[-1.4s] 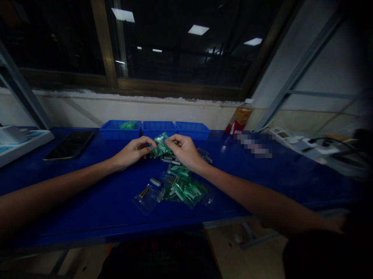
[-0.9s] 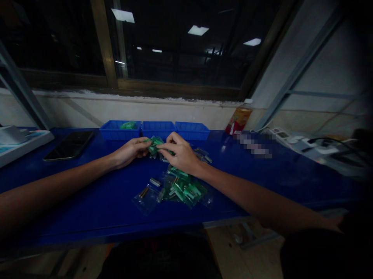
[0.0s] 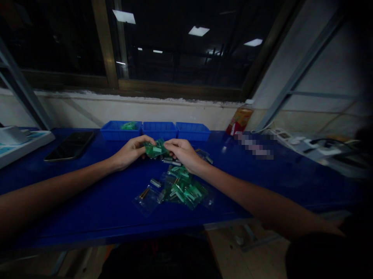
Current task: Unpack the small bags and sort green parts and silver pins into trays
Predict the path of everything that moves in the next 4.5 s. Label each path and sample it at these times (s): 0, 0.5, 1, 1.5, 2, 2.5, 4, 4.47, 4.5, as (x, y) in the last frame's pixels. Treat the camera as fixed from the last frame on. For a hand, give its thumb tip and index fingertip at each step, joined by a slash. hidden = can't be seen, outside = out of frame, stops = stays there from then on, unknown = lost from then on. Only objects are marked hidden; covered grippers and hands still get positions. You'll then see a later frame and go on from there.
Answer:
small bag of green parts: (156, 149) (155, 142) (153, 142) (160, 146) (159, 147) (161, 150) (155, 144) (152, 141) (154, 140)
left hand: (154, 148)/(154, 146) (148, 133)/(155, 151) (156, 145)/(154, 144) (155, 154)/(158, 146) (150, 136)/(154, 150) (153, 149)/(152, 150) (154, 147)/(153, 144) (154, 148)/(154, 155) (154, 147)/(154, 155)
right hand: (163, 143)/(163, 149) (166, 144)/(162, 144) (161, 145)/(164, 154) (164, 143)/(166, 150) (164, 148)/(158, 148) (162, 155)/(156, 148) (164, 148)/(160, 140) (159, 149)/(158, 139) (160, 148)/(159, 138)

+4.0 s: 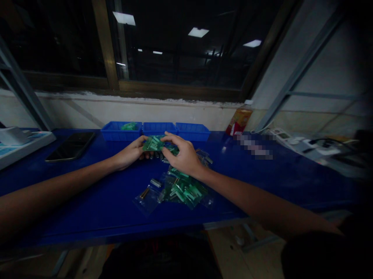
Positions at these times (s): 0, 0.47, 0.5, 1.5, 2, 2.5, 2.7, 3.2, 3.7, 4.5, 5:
small bag of green parts: (155, 144) (153, 142) (154, 140) (154, 139) (161, 145) (159, 148) (158, 145) (154, 146) (157, 143) (164, 146) (161, 149)
left hand: (154, 147)/(153, 144) (154, 148)/(154, 156) (154, 147)/(155, 155) (155, 144)/(154, 145) (151, 148)/(153, 149) (149, 137)/(151, 147) (152, 145)/(156, 142) (146, 133)/(158, 151) (155, 147)/(156, 144) (158, 156)/(161, 145) (154, 143)/(155, 149)
right hand: (165, 148)/(160, 141) (159, 149)/(158, 139) (160, 148)/(160, 138) (169, 146)/(161, 146) (163, 143)/(168, 153) (160, 155)/(154, 144) (158, 157)/(154, 147) (166, 148)/(154, 144) (161, 143)/(159, 153) (161, 152)/(162, 149) (163, 156)/(153, 138)

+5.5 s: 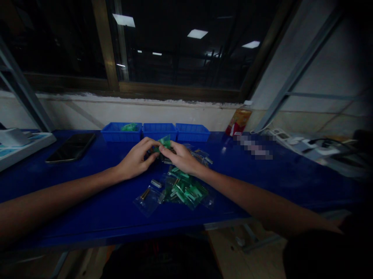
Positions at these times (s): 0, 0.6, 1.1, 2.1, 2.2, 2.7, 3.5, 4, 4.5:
small bag of green parts: (164, 143) (159, 153) (117, 106) (127, 128) stops
left hand: (158, 154)/(162, 148) (153, 142)/(153, 153) (117, 109)/(113, 109) (136, 140)/(137, 136) (146, 150)/(148, 145) (146, 151)/(149, 149) (154, 146)/(156, 140) (154, 159)/(161, 152) (155, 157)/(157, 159)
right hand: (160, 150)/(159, 150) (169, 156)/(153, 144) (165, 155)/(156, 139) (166, 148)/(163, 142) (169, 146)/(167, 141) (166, 154)/(165, 149) (160, 155)/(157, 149) (162, 153)/(161, 155) (162, 150)/(164, 156)

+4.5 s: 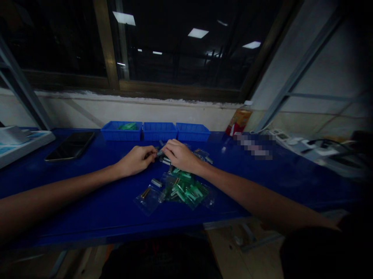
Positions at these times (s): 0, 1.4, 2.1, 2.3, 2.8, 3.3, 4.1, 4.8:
left hand: (155, 156)/(157, 159) (156, 155)/(155, 158) (158, 156)/(155, 158) (159, 156)/(155, 160) (155, 158)/(160, 153) (151, 157)/(160, 145) (155, 156)/(161, 150) (162, 151)/(158, 144)

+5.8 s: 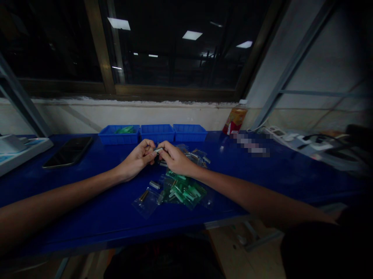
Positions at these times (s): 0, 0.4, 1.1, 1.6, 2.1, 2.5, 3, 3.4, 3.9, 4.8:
silver metal pin: (159, 150) (158, 151) (158, 151) (158, 152) (159, 152) (158, 151) (158, 149) (160, 141) (173, 131) hidden
left hand: (160, 152)/(154, 149) (159, 152)/(156, 149) (155, 155)/(152, 159) (156, 157)/(155, 156) (155, 155)/(153, 156) (157, 155)/(154, 156) (154, 150)/(154, 155) (148, 147)/(149, 147) (149, 153)/(146, 152) (147, 148)/(146, 145)
right hand: (159, 151)/(157, 151) (159, 150)/(157, 152) (158, 155)/(158, 148) (162, 149)/(163, 154) (160, 155)/(158, 150) (161, 149)/(163, 154) (160, 155)/(157, 147) (162, 144)/(162, 143) (175, 133)/(175, 131) (161, 151)/(160, 147)

